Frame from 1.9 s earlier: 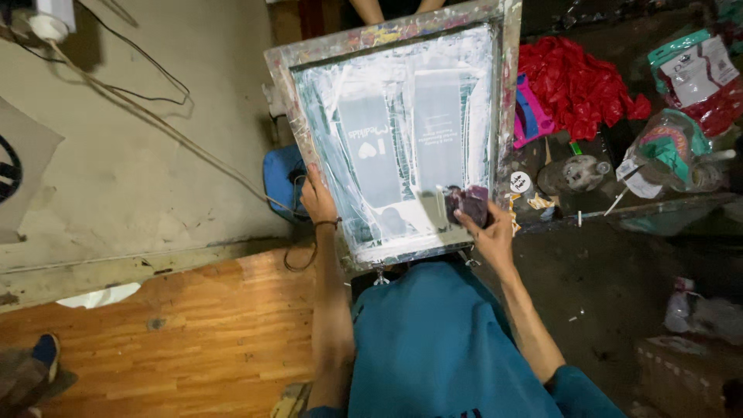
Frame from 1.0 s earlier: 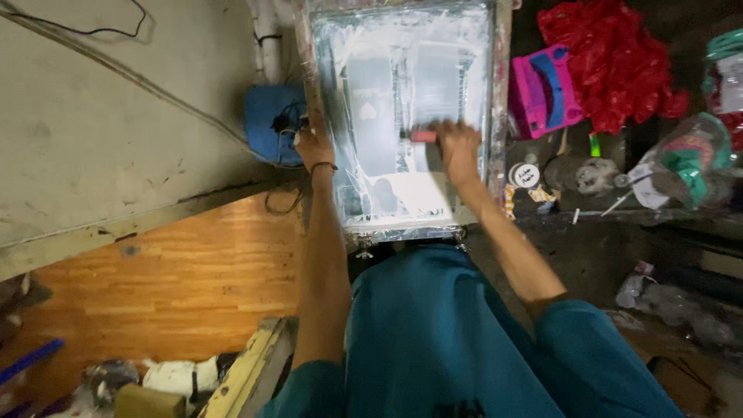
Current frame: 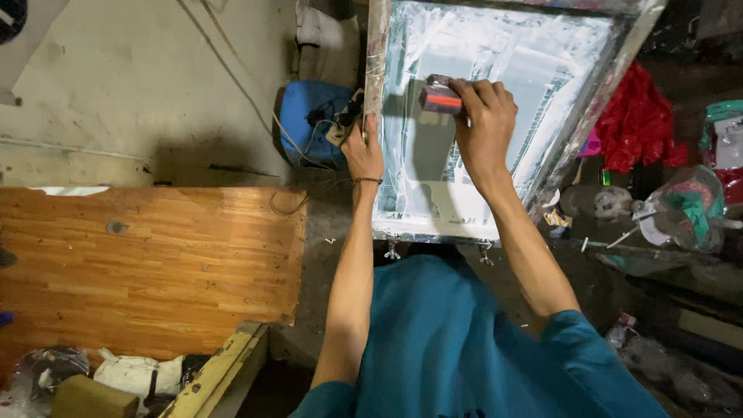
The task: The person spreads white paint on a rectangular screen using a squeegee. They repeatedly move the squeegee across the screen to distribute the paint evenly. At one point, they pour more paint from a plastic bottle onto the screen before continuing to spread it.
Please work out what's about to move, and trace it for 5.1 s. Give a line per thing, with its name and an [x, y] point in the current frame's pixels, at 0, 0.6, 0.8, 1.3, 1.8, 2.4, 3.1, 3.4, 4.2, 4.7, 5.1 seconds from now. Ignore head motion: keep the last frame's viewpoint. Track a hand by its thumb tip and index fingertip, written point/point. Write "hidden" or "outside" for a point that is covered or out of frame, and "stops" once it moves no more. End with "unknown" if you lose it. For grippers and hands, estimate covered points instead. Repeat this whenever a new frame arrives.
paint-stained rectangular printing screen: [482, 116] [457, 127] [452, 122] [462, 130] [447, 116] [451, 118] [443, 113] [445, 119] [461, 113] stops
dark squeegee with red-orange stripe: [457, 98] [425, 104] [418, 155] [492, 225] [509, 189] [516, 54] [507, 164] [493, 179] [476, 192] [554, 60] [492, 193]
left hand: [369, 114]/[373, 118] [370, 108]/[369, 132] [367, 105]/[367, 121] [376, 111]/[372, 124] [357, 105]/[355, 115] [355, 109]/[356, 118] [347, 109]/[350, 115] [345, 116]/[353, 124] [361, 111]/[362, 111] [366, 114]/[367, 113] [368, 107]/[370, 119]
right hand: [459, 109]/[450, 84] [429, 104]/[425, 102] [418, 155]/[414, 152] [487, 238]/[496, 221] [503, 201]/[513, 186] [518, 45]/[512, 39] [510, 169]/[509, 152] [487, 190]/[484, 183] [476, 195]/[468, 185] [552, 77]/[547, 55] [489, 205]/[482, 184]

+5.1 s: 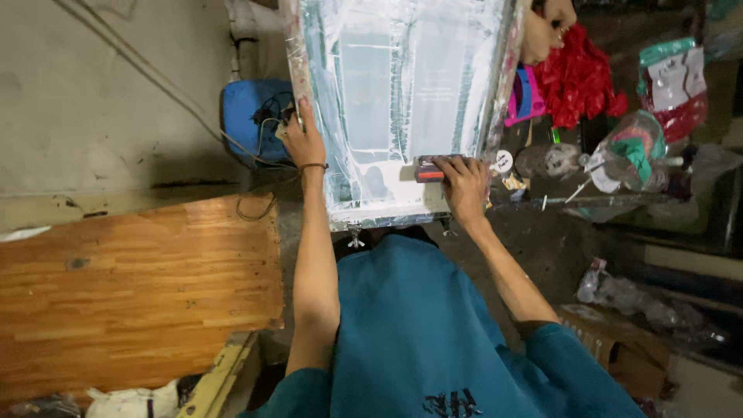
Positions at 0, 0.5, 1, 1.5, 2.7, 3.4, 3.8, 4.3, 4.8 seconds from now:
paint-stained rectangular printing screen: [401, 95] [398, 93] [395, 101] [399, 105] [395, 101] [386, 116] [409, 101] [423, 105] [403, 111]
dark squeegee with red-orange stripe: [446, 170] [463, 181] [478, 189] [425, 207] [471, 136] [422, 132] [380, 163] [375, 58] [370, 61]
left hand: [303, 100]/[311, 112] [300, 102]/[310, 113] [300, 100]/[306, 106] [295, 108]/[299, 110] [300, 108]/[307, 113] [301, 112]/[299, 123] [306, 99]/[315, 113] [310, 116]/[315, 117] [313, 104]/[321, 122]
right hand: [445, 181]/[435, 162] [451, 190]/[461, 184] [460, 186]/[470, 186] [424, 203]/[420, 205] [464, 147]/[462, 126] [424, 133]/[415, 124] [383, 167]/[375, 161] [385, 61]/[365, 47] [370, 63]/[366, 63]

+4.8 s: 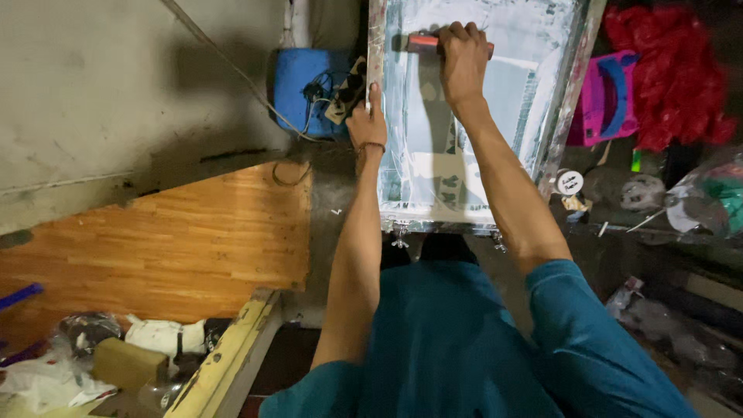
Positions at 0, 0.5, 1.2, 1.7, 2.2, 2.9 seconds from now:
paint-stained rectangular printing screen: [474, 107] [477, 97] [472, 93] [460, 90] [465, 101] [488, 102]
dark squeegee with red-orange stripe: [447, 45] [448, 161] [501, 205] [535, 199] [537, 181] [483, 13]
left hand: [375, 88]/[378, 106] [372, 79]/[375, 94] [362, 85]/[365, 91] [347, 78]/[351, 88] [354, 81]/[354, 88] [362, 88]/[365, 95]
right hand: [447, 47]/[443, 47] [446, 168]/[441, 154] [493, 214]/[506, 200] [525, 208]/[539, 201] [524, 190]/[538, 183] [485, 16]/outside

